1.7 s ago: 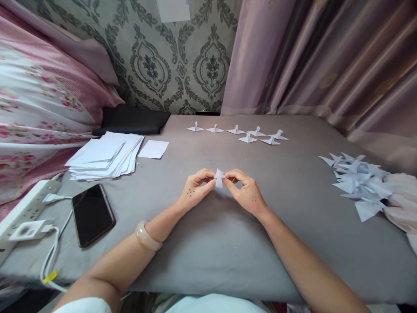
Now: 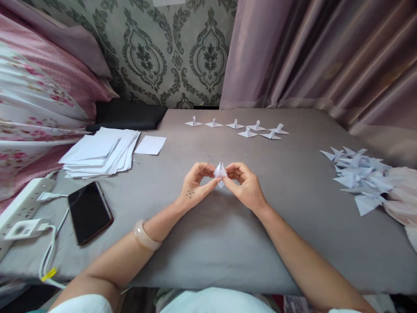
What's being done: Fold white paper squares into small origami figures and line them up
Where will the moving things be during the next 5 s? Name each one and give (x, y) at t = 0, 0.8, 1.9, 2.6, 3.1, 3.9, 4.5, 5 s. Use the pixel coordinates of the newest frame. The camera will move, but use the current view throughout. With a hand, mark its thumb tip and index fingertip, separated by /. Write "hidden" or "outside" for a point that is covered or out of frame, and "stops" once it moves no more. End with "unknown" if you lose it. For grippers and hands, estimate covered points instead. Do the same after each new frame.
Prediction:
white folded origami paper: (220, 174) (219, 177) (218, 178) (220, 182) (222, 189) (221, 186) (216, 174) (219, 178)
left hand: (221, 181)/(214, 172) (219, 176)/(215, 176) (219, 176)/(219, 175) (224, 182)/(223, 183) (226, 186)/(225, 187) (223, 182)/(223, 185) (215, 173)/(217, 173) (217, 174)/(221, 178)
right hand: (222, 178)/(227, 172) (222, 177)/(224, 178) (221, 174)/(221, 173) (224, 173)/(226, 174) (221, 177)/(222, 183) (225, 170)/(219, 177) (220, 178)/(220, 175) (223, 174)/(221, 180)

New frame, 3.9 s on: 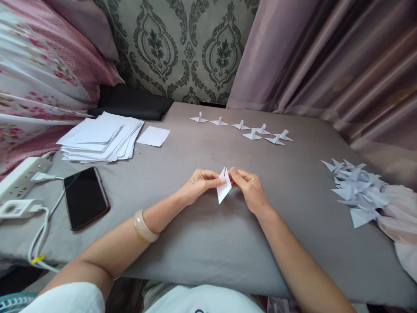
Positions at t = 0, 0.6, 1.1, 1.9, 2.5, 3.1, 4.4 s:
white folded origami paper: (224, 185) (221, 173) (223, 177) (221, 181) stops
left hand: (227, 181)/(226, 184) (220, 171)/(222, 171) (222, 173)/(225, 177) (219, 187)/(220, 189) (207, 184)/(221, 182) (213, 181)/(217, 183) (216, 180)/(213, 180)
right hand: (231, 170)/(223, 176) (225, 177)/(225, 174) (228, 173)/(225, 179) (225, 181)/(222, 177) (231, 181)/(226, 175) (227, 185)/(224, 184) (225, 180)/(227, 184)

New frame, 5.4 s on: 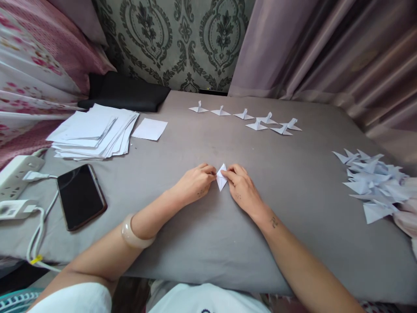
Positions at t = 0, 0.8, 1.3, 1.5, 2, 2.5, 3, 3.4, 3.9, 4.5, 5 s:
white folded origami paper: (222, 177) (223, 177) (223, 177) (224, 175) (225, 170) (225, 169) (225, 180) (225, 178) (226, 179) (225, 173) (225, 173)
left hand: (209, 179)/(215, 183) (215, 182)/(224, 177) (217, 184)/(223, 183) (230, 189)/(224, 183) (227, 180)/(222, 182) (223, 165)/(221, 169) (221, 174)/(221, 178) (221, 175)/(218, 175) (219, 183)/(224, 180) (222, 174)/(221, 177) (222, 174)/(219, 178)
right hand: (228, 176)/(218, 175) (229, 174)/(221, 171) (232, 174)/(223, 167) (236, 176)/(228, 171) (238, 172)/(235, 168) (229, 168)/(227, 167) (230, 173)/(224, 175) (229, 174)/(227, 171) (233, 185)/(227, 182) (230, 175)/(231, 182) (230, 175)/(231, 181)

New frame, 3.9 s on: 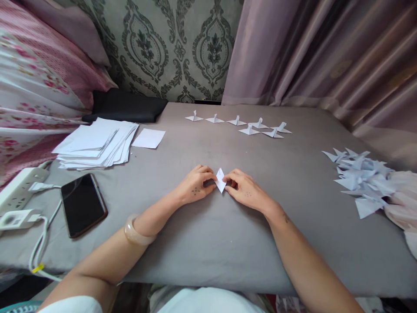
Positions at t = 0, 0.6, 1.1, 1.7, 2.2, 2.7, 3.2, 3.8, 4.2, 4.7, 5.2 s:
left hand: (214, 185)/(219, 182) (217, 177)/(216, 180) (217, 177)/(215, 180) (217, 178)/(215, 181) (217, 179)/(214, 182) (217, 180)/(215, 182) (217, 179)/(217, 177) (218, 188)/(219, 187) (212, 189)/(214, 190) (205, 187)/(217, 182) (205, 188)/(215, 188)
right hand: (228, 187)/(223, 184) (225, 177)/(226, 183) (224, 177)/(227, 183) (224, 177)/(226, 183) (224, 178)/(226, 183) (224, 178)/(226, 183) (224, 178)/(228, 182) (229, 188)/(215, 183) (227, 191)/(216, 186) (225, 186)/(220, 188) (223, 184)/(222, 182)

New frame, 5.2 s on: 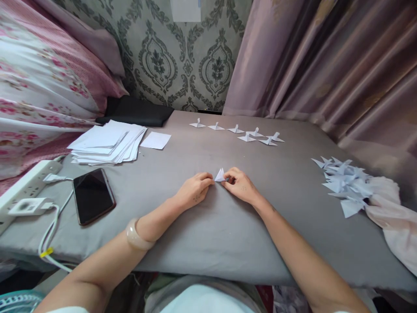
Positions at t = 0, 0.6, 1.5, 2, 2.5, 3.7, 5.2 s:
left hand: (207, 184)/(216, 185) (218, 175)/(221, 172) (219, 173)/(217, 172) (213, 173)/(217, 171) (216, 171)/(215, 174) (221, 172)/(222, 174) (221, 174)/(223, 175)
right hand: (223, 182)/(222, 181) (228, 183)/(219, 180) (225, 172)/(223, 173) (231, 177)/(224, 172) (225, 173)/(223, 174) (223, 170)/(221, 174) (222, 173)/(225, 176)

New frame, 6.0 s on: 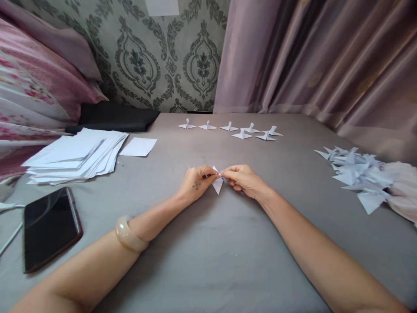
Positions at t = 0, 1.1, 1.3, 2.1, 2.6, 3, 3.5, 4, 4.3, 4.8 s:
white folded origami paper: (218, 180) (217, 178) (217, 177) (214, 169) (205, 167) (210, 176) (215, 181) stops
left hand: (219, 175)/(220, 179) (217, 174)/(219, 177) (216, 173)/(218, 176) (203, 172)/(206, 171) (202, 169)/(199, 158) (212, 174)/(211, 174) (216, 178)/(216, 177) stops
right hand: (221, 175)/(226, 178) (224, 174)/(221, 175) (224, 173)/(221, 174) (230, 172)/(226, 170) (215, 172)/(212, 166) (225, 174)/(220, 171) (227, 181)/(220, 179) (218, 174)/(218, 182) (219, 176)/(221, 183) (219, 179)/(222, 181)

